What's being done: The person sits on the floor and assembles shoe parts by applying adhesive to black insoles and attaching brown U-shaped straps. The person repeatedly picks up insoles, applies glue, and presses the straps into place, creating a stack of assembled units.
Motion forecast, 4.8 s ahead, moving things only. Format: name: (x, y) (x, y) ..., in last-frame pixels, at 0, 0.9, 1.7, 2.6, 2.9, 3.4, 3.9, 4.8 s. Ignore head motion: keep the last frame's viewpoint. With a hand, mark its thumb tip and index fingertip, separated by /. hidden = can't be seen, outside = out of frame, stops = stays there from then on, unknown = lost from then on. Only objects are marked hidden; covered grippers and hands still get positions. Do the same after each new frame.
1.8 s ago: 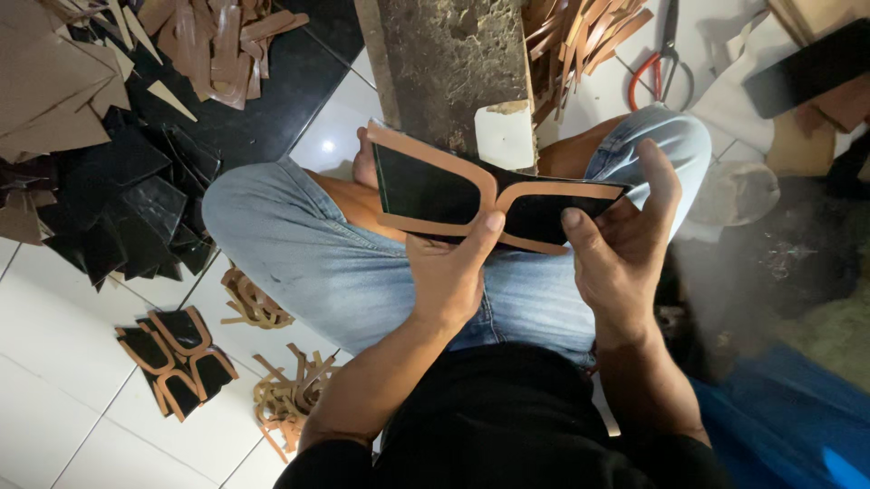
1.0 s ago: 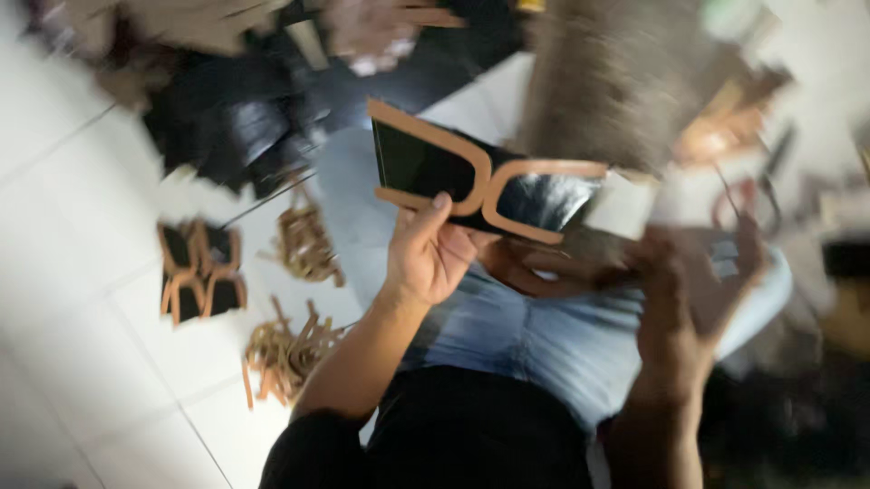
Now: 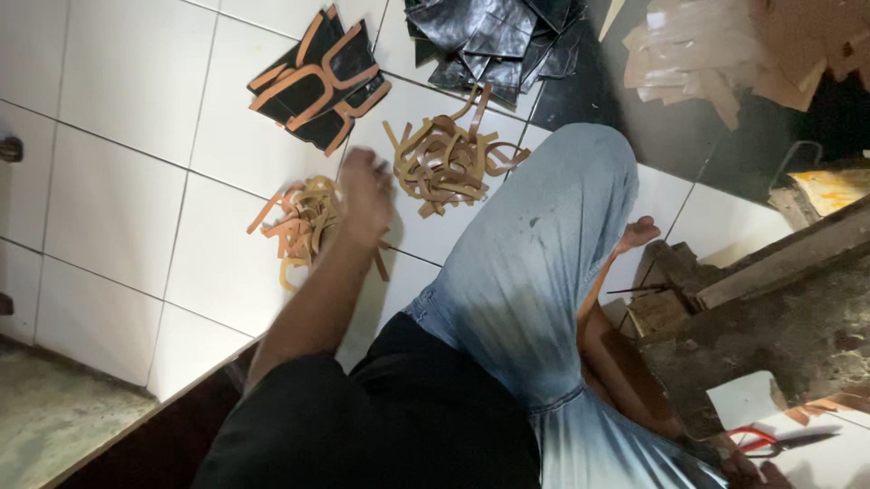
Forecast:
glossy black insole with traced outlines: hidden hidden (748, 232) (806, 293) (793, 338) (798, 379) (810, 385) (812, 389)
left hand: (357, 135)/(372, 136) outside (739, 257)/(765, 220) (800, 298)/(829, 275) (772, 340)/(810, 318) (772, 385)/(820, 359) (780, 393)/(827, 375) (787, 398)/(832, 384)
right hand: (741, 445)/(807, 453) (780, 445)/(856, 452) outside outside outside outside outside/(865, 436) (822, 461)/(856, 442)

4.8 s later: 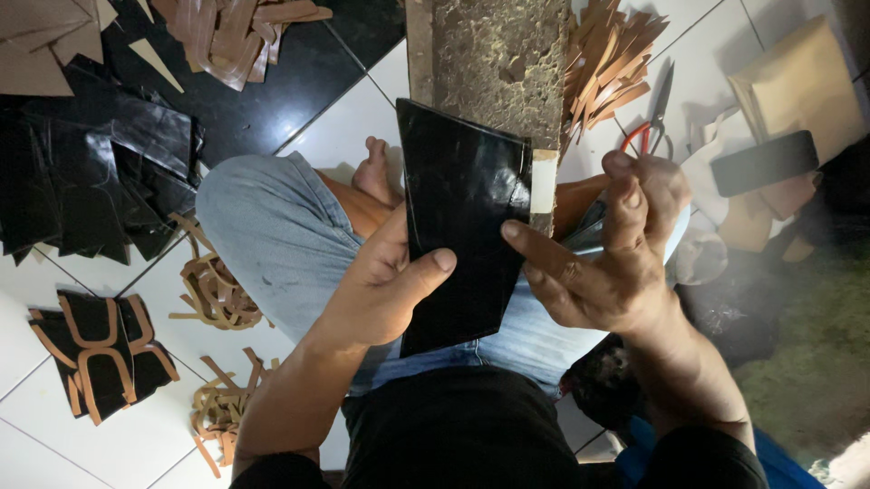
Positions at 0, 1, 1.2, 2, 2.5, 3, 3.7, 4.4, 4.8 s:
glossy black insole with traced outlines: (461, 227) (446, 205) (409, 190) (394, 140) (423, 153) (470, 187) (459, 187) (443, 173) (356, 171)
left hand: (451, 255)/(470, 204) (427, 266)/(422, 164) (409, 244)/(401, 144) (420, 201)/(402, 121) (416, 217)/(402, 124) (444, 269)/(456, 163) (439, 273)/(436, 156) (429, 245)/(392, 142) (385, 244)/(363, 163)
right hand: (524, 251)/(509, 227) (548, 220)/(540, 183) (635, 62)/(625, 35) outside (604, 119)/(594, 136) (524, 241)/(496, 218) (549, 264)/(516, 248) (558, 327)/(526, 301) (541, 218)/(583, 132)

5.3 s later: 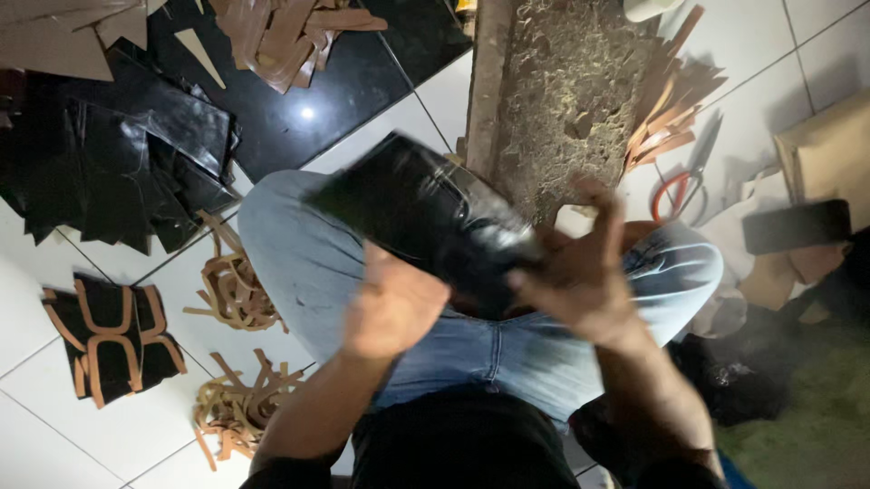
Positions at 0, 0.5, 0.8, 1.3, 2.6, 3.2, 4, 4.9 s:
glossy black insole with traced outlines: (432, 224) (484, 248) (466, 227) (468, 223) (514, 283) (520, 280) (513, 277) (493, 263)
left hand: (359, 289)/(401, 195) (454, 305)/(463, 257) (447, 289)/(443, 215) (452, 284)/(445, 204) (475, 339)/(477, 239) (482, 337)/(483, 233) (479, 337)/(479, 231) (459, 317)/(415, 197)
right hand: (523, 274)/(584, 175) (629, 105)/(624, 44) (634, 31)/(634, 4) (676, 59)/(659, 59) (585, 292)/(559, 260) (545, 315)/(530, 285) (554, 308)/(531, 284) (553, 348)/(533, 318)

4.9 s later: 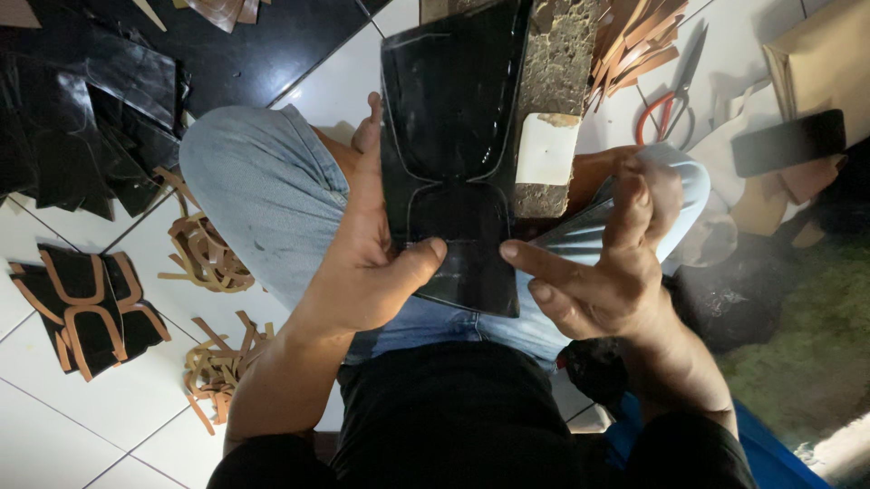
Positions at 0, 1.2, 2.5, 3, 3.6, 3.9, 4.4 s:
glossy black insole with traced outlines: (454, 166) (405, 131) (392, 168) stops
brown U-shaped strap: hidden hidden hidden (186, 284) (319, 312) (283, 339) (241, 300)
brown U-shaped strap: hidden hidden hidden hidden (350, 346) (329, 378) (225, 267)
left hand: (430, 246)/(377, 111) (427, 198)/(356, 112) (172, 264)/(166, 274) (154, 283)/(163, 279) (300, 344)/(303, 341) (250, 369)/(267, 362) (180, 344)/(171, 315)
right hand: (533, 281)/(512, 252) (539, 277)/(553, 225) (609, 241)/(645, 200) (629, 240)/(655, 207) (414, 289)/(409, 236) (313, 273)/(266, 191) (333, 294)/(342, 189)

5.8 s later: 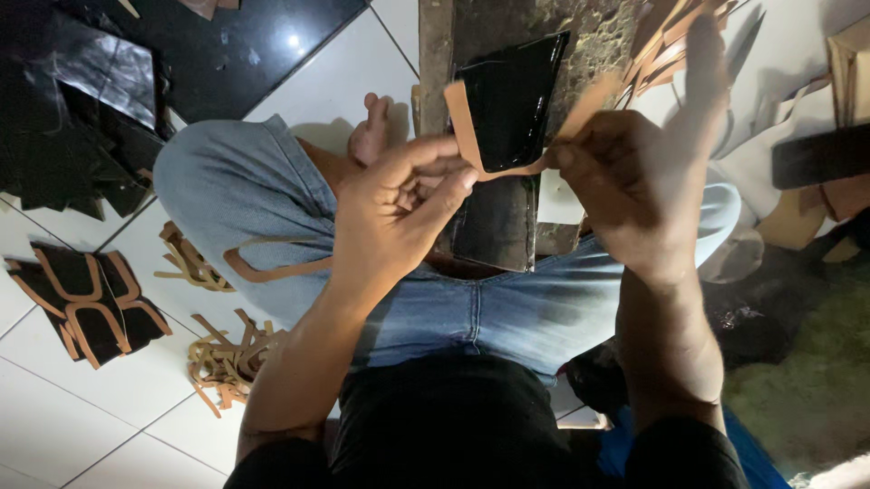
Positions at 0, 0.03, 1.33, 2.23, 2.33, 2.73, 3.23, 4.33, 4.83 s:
brown U-shaped strap: (511, 171) (510, 170) (495, 158) (493, 156) (493, 155) (487, 155) (498, 149) (495, 153) (492, 156)
left hand: (470, 174)/(462, 137) (469, 172)/(462, 141) (473, 167)/(462, 148) (490, 193)/(494, 160) (494, 193)/(494, 161) (496, 191)/(503, 155) (515, 189)/(514, 148) (523, 189)/(494, 177) (515, 186)/(496, 179)
right hand: (572, 149)/(712, 32) (569, 147)/(705, 29) (541, 137)/(645, 39) (536, 136)/(627, 39) (535, 136)/(625, 39) (539, 125)/(621, 31) (552, 77)/(568, 44) (553, 54)/(570, 43) (571, 80)/outside

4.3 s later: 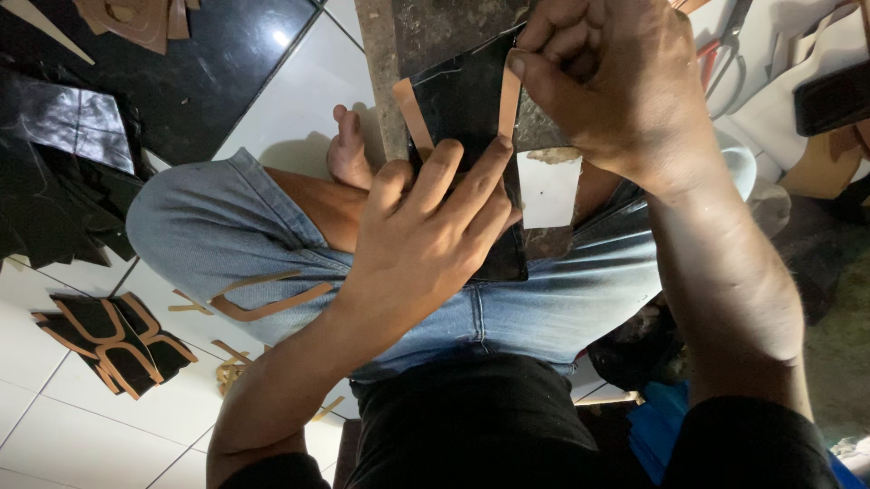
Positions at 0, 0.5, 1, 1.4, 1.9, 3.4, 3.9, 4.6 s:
brown U-shaped strap: (473, 174) (472, 173) (466, 175) (451, 190) (443, 191) (445, 192) (454, 194) (454, 194)
left hand: (510, 206)/(477, 196) (500, 204)/(478, 199) (505, 215)/(482, 190) (396, 107)/(366, 77) (408, 97)/(392, 92) (406, 91)/(393, 86) (409, 173)/(402, 152) (428, 167)/(412, 145)
right hand: (525, 57)/(540, 44) (548, 85)/outside (533, 104)/(596, 22) (473, 199)/(481, 161) (450, 201)/(440, 154) (436, 204)/(422, 139) (502, 190)/(536, 127) (539, 89)/(598, 14)

